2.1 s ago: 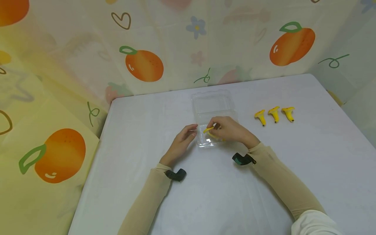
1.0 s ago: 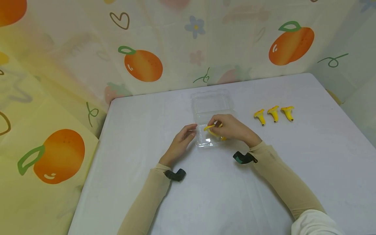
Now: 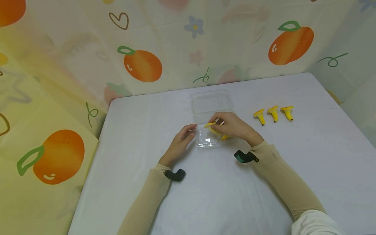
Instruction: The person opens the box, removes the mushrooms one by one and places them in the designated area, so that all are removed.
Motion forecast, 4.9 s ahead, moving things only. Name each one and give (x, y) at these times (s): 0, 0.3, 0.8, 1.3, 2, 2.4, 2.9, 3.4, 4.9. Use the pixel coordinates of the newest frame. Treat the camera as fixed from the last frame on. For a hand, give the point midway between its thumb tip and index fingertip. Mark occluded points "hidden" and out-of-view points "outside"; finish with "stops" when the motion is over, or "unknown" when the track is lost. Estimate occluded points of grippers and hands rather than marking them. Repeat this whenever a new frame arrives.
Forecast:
yellow toy mushroom with dark stem tip: (212, 129) (212, 128) (213, 128) (214, 126) (215, 125) (217, 125) (220, 123) (222, 122) (234, 117)
right hand: (207, 126) (208, 126) (209, 125) (210, 123) (211, 123) (213, 122) (215, 120) (217, 119) (229, 114)

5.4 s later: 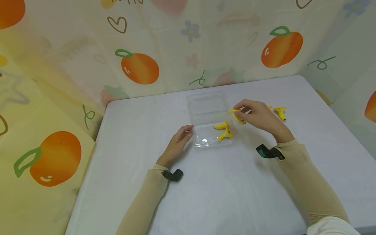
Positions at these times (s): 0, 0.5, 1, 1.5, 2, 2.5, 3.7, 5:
yellow toy mushroom with dark stem tip: (236, 116) (239, 115) (244, 114) (248, 115) (251, 116) (253, 119) (261, 128) (262, 134)
right hand: (231, 113) (234, 112) (239, 111) (243, 112) (246, 113) (248, 116) (256, 123) (257, 130)

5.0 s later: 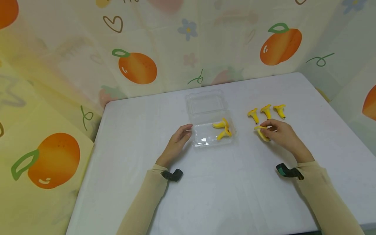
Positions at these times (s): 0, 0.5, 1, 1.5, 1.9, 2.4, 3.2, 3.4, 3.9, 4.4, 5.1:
right hand: (256, 128) (256, 129) (255, 129) (254, 130) (254, 131) (254, 129) (254, 125) (254, 123) (252, 118) (249, 111) (242, 104)

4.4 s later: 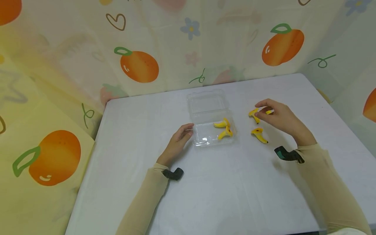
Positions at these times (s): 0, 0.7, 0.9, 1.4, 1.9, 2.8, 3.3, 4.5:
right hand: (251, 111) (244, 104) (243, 102) (239, 101) (233, 101) (224, 107) (222, 110) (219, 122)

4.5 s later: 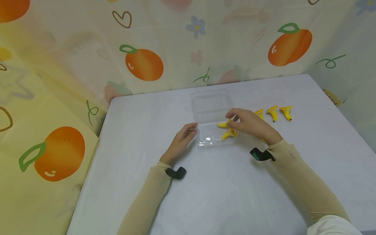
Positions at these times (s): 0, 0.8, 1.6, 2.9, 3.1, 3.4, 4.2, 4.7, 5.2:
yellow toy mushroom with pale underside: (229, 134) (229, 134) (227, 133) (225, 129) (225, 128) (224, 124) (226, 118) (229, 116) (237, 112)
right hand: (223, 122) (222, 127) (226, 130) (223, 124) (222, 122) (221, 119) (223, 114) (228, 112) (236, 108)

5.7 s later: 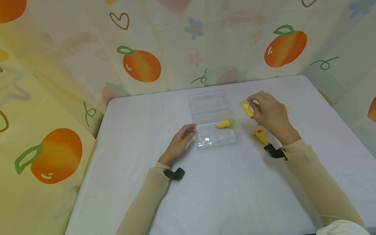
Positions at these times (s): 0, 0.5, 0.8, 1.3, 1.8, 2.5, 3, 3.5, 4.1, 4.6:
yellow toy mushroom with pale underside: (247, 108) (256, 104) (262, 104) (269, 103) (275, 107) (280, 115) (279, 120) (276, 127) (276, 129) (275, 130)
right hand: (246, 102) (256, 99) (262, 99) (270, 98) (276, 103) (281, 112) (279, 117) (276, 122) (276, 126) (275, 127)

